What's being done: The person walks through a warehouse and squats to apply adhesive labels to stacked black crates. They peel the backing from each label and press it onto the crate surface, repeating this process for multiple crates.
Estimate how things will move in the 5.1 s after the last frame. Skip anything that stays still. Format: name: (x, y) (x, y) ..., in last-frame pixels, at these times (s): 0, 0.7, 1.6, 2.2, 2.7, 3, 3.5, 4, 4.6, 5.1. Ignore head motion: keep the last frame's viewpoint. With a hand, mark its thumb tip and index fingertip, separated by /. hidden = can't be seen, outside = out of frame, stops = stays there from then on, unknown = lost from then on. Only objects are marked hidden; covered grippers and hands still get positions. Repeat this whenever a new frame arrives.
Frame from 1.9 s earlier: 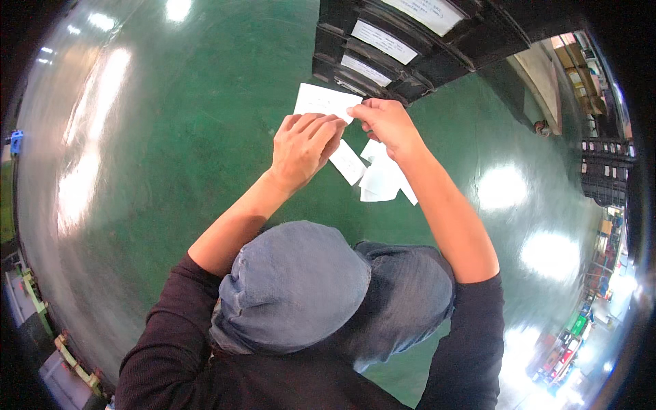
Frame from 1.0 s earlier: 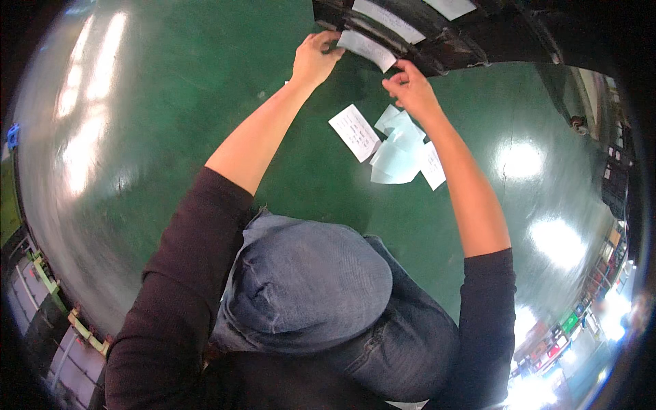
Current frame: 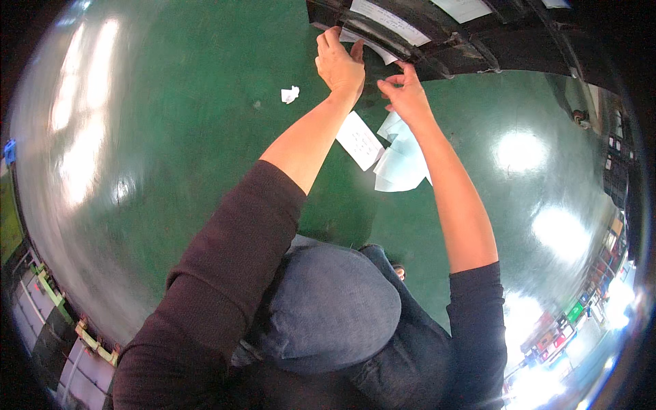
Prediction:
stack of white handwritten labels: (360, 140) (360, 140) (360, 140) (360, 140) (360, 140) (360, 140) (360, 140) (360, 140) (356, 140) (337, 143)
left hand: (361, 45)/(338, 32) (361, 47)/(337, 32) (359, 46)/(334, 32) (339, 29)/(337, 33) (368, 48)/(371, 47) (361, 43)/(355, 43) (342, 119)/(347, 112) (343, 174)/(351, 165) (342, 139)/(359, 112) (328, 142)/(326, 135)
right hand: (377, 82)/(393, 63) (375, 79)/(393, 62) (366, 77)/(384, 49) (362, 75)/(383, 50) (394, 100)/(403, 82) (424, 109)/(427, 96) (394, 177)/(408, 121) (387, 169)/(404, 140) (387, 154)/(414, 140) (391, 158)/(409, 141)

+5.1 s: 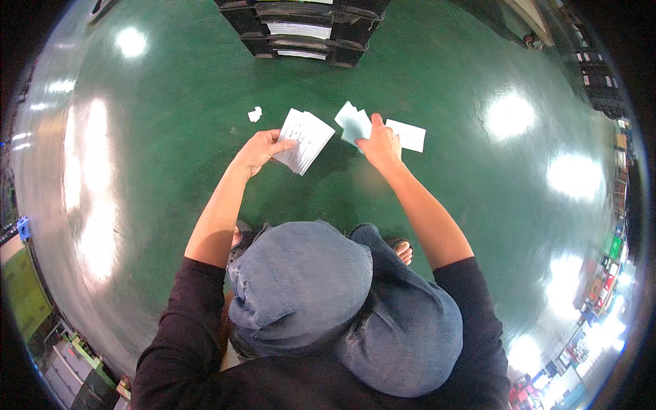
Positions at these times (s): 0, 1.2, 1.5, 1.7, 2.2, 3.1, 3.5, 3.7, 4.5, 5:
stack of white handwritten labels: (303, 140) (317, 170) (317, 170) (317, 170) (318, 171) hidden hidden hidden hidden hidden
bunch of pale blue backing papers: (354, 124) (363, 135) (392, 148) (402, 137) (404, 136) (586, 356) hidden hidden hidden hidden
small crumpled white paper scrap: (254, 114) (254, 114) (270, 121) hidden hidden hidden hidden hidden hidden hidden
left hand: (295, 142)/(295, 140) (257, 120)/(248, 115) (267, 122)/(266, 120) (286, 156)/(294, 155) (314, 179)/(301, 165) unknown
right hand: (358, 142)/(369, 122) (364, 139)/(369, 130) (402, 157)/(397, 142) (418, 144)/(412, 133) (405, 149)/(407, 141) (551, 352)/(548, 346) unknown

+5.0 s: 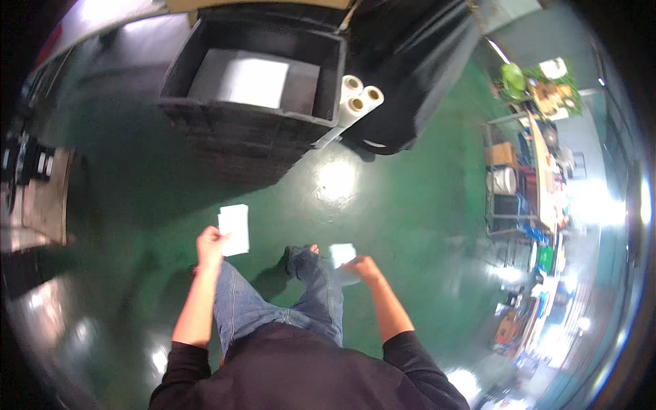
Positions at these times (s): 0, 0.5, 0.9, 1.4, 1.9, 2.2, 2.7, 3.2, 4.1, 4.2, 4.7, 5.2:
stack of white handwritten labels: (234, 230) (317, 335) (317, 360) (236, 294) (211, 277) (221, 242) (257, 226) (300, 207) (300, 205) (299, 204) (293, 210) (298, 212)
bunch of pale blue backing papers: (344, 262) (318, 200) (324, 211) (297, 163) (290, 158) (282, 177) (292, 193) (318, 200) stops
left hand: (231, 232)/(225, 235) (314, 338)/(316, 335) (314, 364)/(321, 360) (234, 288)/(229, 286) (216, 275)/(211, 273) (225, 243)/(220, 237) (257, 227)/(251, 224) (298, 209)/(294, 206) (294, 202)/(293, 201) (290, 200)/(288, 199) (283, 193)/(282, 194) (288, 201)/(289, 201)
right hand: (343, 266)/(349, 267) (322, 196)/(319, 193) (327, 207)/(323, 207) (299, 161)/(297, 160) (288, 157)/(285, 155) (282, 176)/(278, 175) (293, 195)/(292, 192) (318, 200)/(326, 191) (305, 205)/(304, 207) (303, 206)/(303, 207) (300, 209)/(303, 213) (313, 201)/(312, 202)

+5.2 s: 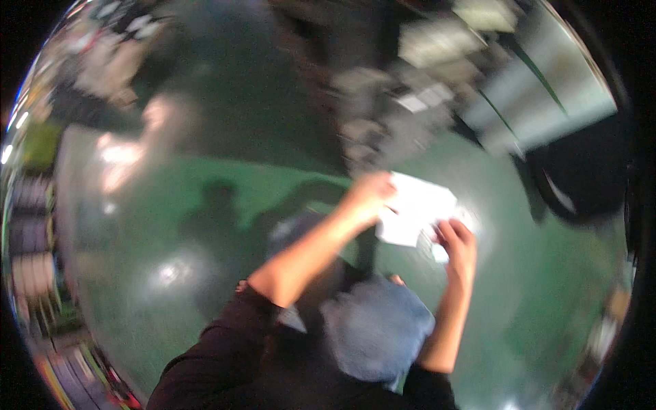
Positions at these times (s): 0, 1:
white adhesive label: (421, 197) (421, 217)
left hand: (393, 192)/(395, 194) (412, 196)/(414, 185)
right hand: (442, 222)/(437, 223) (428, 188)/(427, 189)

